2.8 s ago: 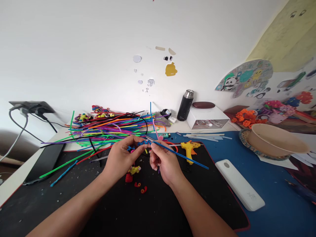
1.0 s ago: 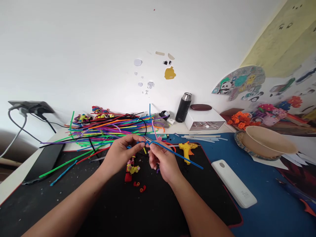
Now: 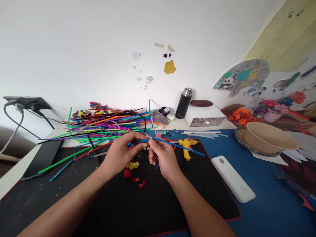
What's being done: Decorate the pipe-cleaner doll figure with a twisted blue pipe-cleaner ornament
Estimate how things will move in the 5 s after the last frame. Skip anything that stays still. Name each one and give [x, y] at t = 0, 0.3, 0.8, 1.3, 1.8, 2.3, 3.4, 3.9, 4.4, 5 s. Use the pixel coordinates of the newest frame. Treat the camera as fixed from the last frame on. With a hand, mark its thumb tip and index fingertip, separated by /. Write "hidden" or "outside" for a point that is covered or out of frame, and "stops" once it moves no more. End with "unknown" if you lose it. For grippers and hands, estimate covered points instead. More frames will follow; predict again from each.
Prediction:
left hand: [147, 143]/[145, 140] [148, 142]/[146, 141] [147, 141]/[145, 139] [149, 144]/[147, 139] [147, 144]/[147, 139] [145, 140]/[145, 139] [145, 140]/[144, 139] [146, 141]/[144, 136] [145, 142]/[144, 135] [143, 137]/[143, 135]
right hand: [150, 139]/[148, 148] [148, 140]/[145, 148] [148, 141]/[144, 149] [148, 140]/[148, 150] [146, 141]/[147, 150] [146, 141]/[148, 149] [146, 142]/[149, 146] [145, 143]/[148, 146] [144, 143]/[149, 148] [148, 141]/[150, 146]

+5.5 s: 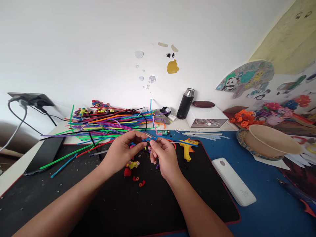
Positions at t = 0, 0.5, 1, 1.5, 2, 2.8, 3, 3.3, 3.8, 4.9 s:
left hand: [147, 143]/[146, 139] [147, 143]/[147, 140] [147, 142]/[147, 140] [147, 143]/[149, 140] [147, 143]/[150, 141] [149, 138]/[147, 141] [150, 139]/[148, 142] [148, 138]/[145, 143] [148, 139]/[144, 145] [145, 139]/[149, 139]
right hand: [151, 139]/[153, 144] [151, 138]/[154, 144] [153, 138]/[155, 143] [154, 137]/[157, 143] [155, 137]/[158, 143] [154, 137]/[156, 142] [152, 138]/[154, 143] [150, 139]/[152, 146] [156, 135]/[158, 149] [158, 135]/[157, 145]

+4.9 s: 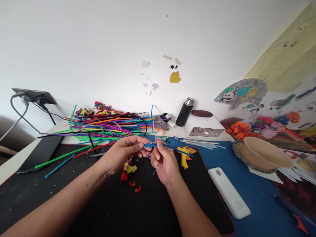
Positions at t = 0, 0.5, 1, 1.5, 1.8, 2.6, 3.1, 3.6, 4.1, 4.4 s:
left hand: [146, 144]/[149, 144] [146, 145]/[148, 144] [146, 146]/[148, 145] [146, 145]/[147, 144] [146, 145]/[148, 144] [136, 131]/[146, 140] [150, 150]/[149, 145] [148, 148]/[146, 146] [151, 158]/[152, 143] [151, 156]/[151, 144]
right hand: [159, 140]/[157, 150] [160, 141]/[160, 156] [159, 142]/[159, 155] [159, 142]/[158, 153] [159, 141]/[158, 155] [156, 142]/[156, 158] [151, 144]/[151, 157] [155, 142]/[153, 151] stops

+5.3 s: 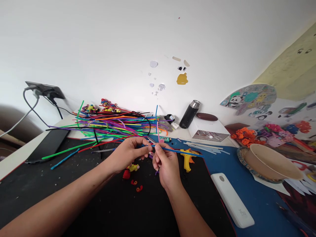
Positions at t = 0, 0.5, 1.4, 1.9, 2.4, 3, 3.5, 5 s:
blue pipe cleaner with a wavy end: [172, 150] [174, 153] [172, 157] [174, 157] [177, 159] [177, 154] [177, 152] [175, 150]
left hand: [158, 148]/[150, 152] [155, 146]/[149, 150] [154, 146]/[148, 148] [156, 147]/[150, 150] [156, 147]/[149, 150] [156, 154]/[155, 146] [150, 138]/[153, 142] [156, 146]/[150, 150]
right hand: [157, 143]/[155, 148] [155, 145]/[153, 150] [151, 146]/[150, 151] [155, 145]/[153, 148] [153, 145]/[153, 150] [160, 142]/[160, 147] [162, 141]/[163, 147] [155, 145]/[156, 154]

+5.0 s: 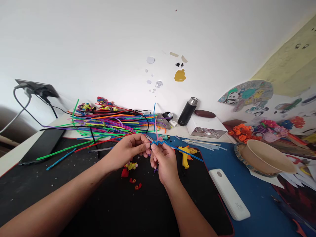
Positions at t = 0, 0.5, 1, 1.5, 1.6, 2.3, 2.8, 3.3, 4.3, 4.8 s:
blue pipe cleaner with a wavy end: [173, 147] [168, 146] [158, 143] [157, 143] [157, 143] [157, 143] [157, 143] [157, 143] [160, 144] [162, 145]

